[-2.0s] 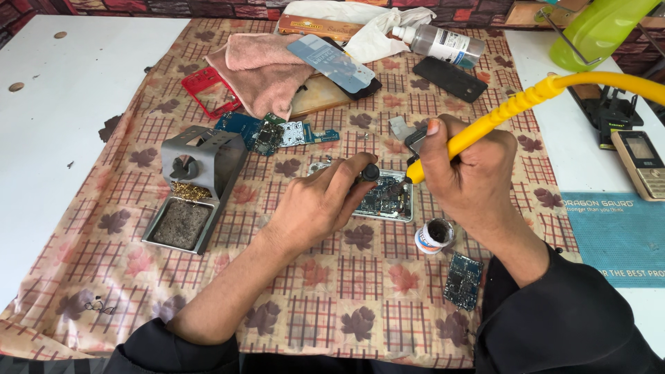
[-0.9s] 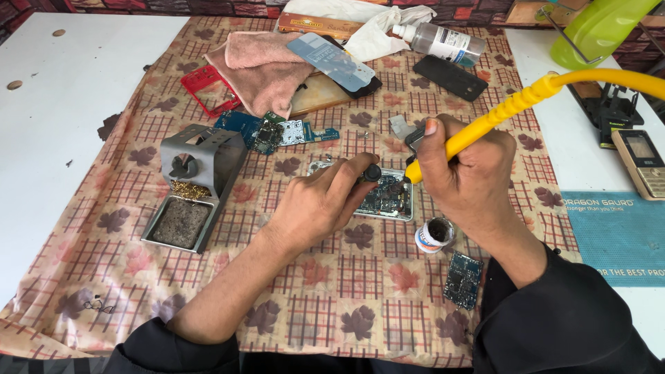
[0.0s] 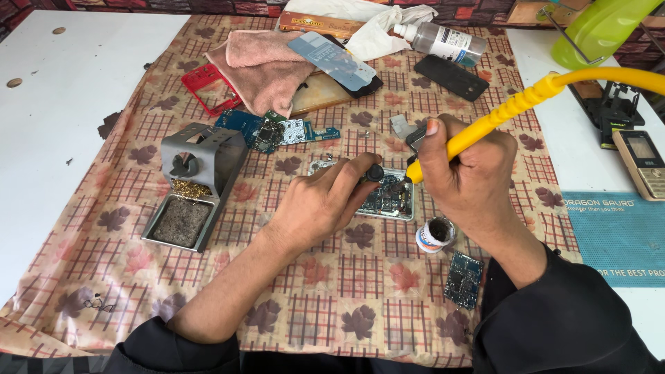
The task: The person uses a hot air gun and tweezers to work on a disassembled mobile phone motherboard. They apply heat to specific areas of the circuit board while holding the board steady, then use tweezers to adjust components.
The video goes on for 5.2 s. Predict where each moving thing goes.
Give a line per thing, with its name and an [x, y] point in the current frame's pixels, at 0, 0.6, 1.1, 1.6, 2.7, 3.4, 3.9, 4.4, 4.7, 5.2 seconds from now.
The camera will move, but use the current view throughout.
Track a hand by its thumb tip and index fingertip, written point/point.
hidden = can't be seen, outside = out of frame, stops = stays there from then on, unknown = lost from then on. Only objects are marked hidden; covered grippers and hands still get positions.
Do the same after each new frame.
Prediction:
yellow soldering iron: [480, 127] [480, 127] [479, 129] [480, 128] [479, 130] [479, 130] [478, 128] [482, 130] [486, 141] [485, 145]
small black and green screwdriver: [373, 175] [374, 176] [375, 176] [375, 177] [385, 184] stops
left hand: [373, 188]/[367, 158] [373, 189]/[368, 157] [373, 189]/[368, 159] [375, 191]/[369, 160] [381, 196]/[376, 167] stops

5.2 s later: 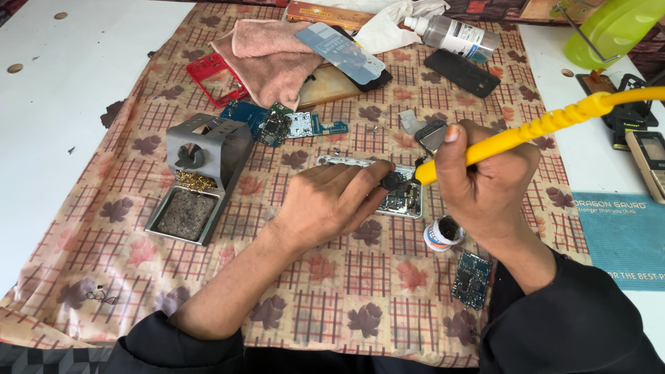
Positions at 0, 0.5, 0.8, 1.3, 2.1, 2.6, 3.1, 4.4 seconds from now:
yellow soldering iron: [503, 142] [502, 137] [503, 133] [502, 130] stops
small black and green screwdriver: [392, 182] [391, 181] [390, 181] [382, 176] [382, 171] [366, 168] [364, 164] [358, 155]
left hand: [383, 191]/[384, 165] [383, 191]/[384, 164] [384, 190]/[381, 163] [381, 183]/[378, 157] [375, 176]/[384, 153] [369, 173]/[376, 130] [367, 177]/[375, 124] [361, 165]/[356, 121]

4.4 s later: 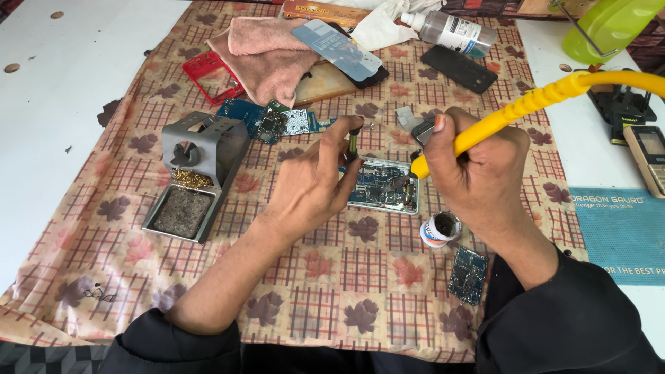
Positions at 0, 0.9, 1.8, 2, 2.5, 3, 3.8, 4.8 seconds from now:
yellow soldering iron: [492, 123] [494, 123] [496, 125] [496, 124] [496, 127] [501, 135] [492, 143] [494, 158]
small black and green screwdriver: [352, 151] [355, 153] [356, 152] [356, 151] [356, 154] [356, 156] [359, 162] [361, 165]
left hand: [356, 161]/[350, 116] [362, 166]/[352, 120] [360, 165]/[352, 120] [361, 164]/[352, 119] [361, 165]/[355, 121] [361, 168]/[359, 125] [364, 170]/[367, 125] [365, 176]/[367, 127]
right hand: [434, 118]/[443, 157] [437, 117]/[443, 156] [437, 120]/[446, 157] [437, 119]/[445, 158] [437, 122]/[448, 162] [442, 120]/[448, 152] [435, 124]/[446, 154] [440, 138]/[446, 163]

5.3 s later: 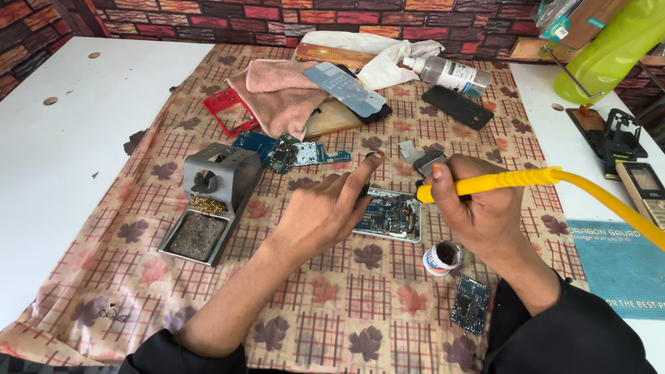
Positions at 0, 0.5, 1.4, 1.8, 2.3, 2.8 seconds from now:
small black and green screwdriver: [365, 189] [365, 190] [363, 189] [331, 172] [330, 168] [328, 164]
left hand: [367, 200]/[370, 154] [367, 203]/[372, 151] [366, 195]/[368, 153] [330, 162]/[316, 136] [320, 181]/[325, 163] [344, 167]/[334, 136]

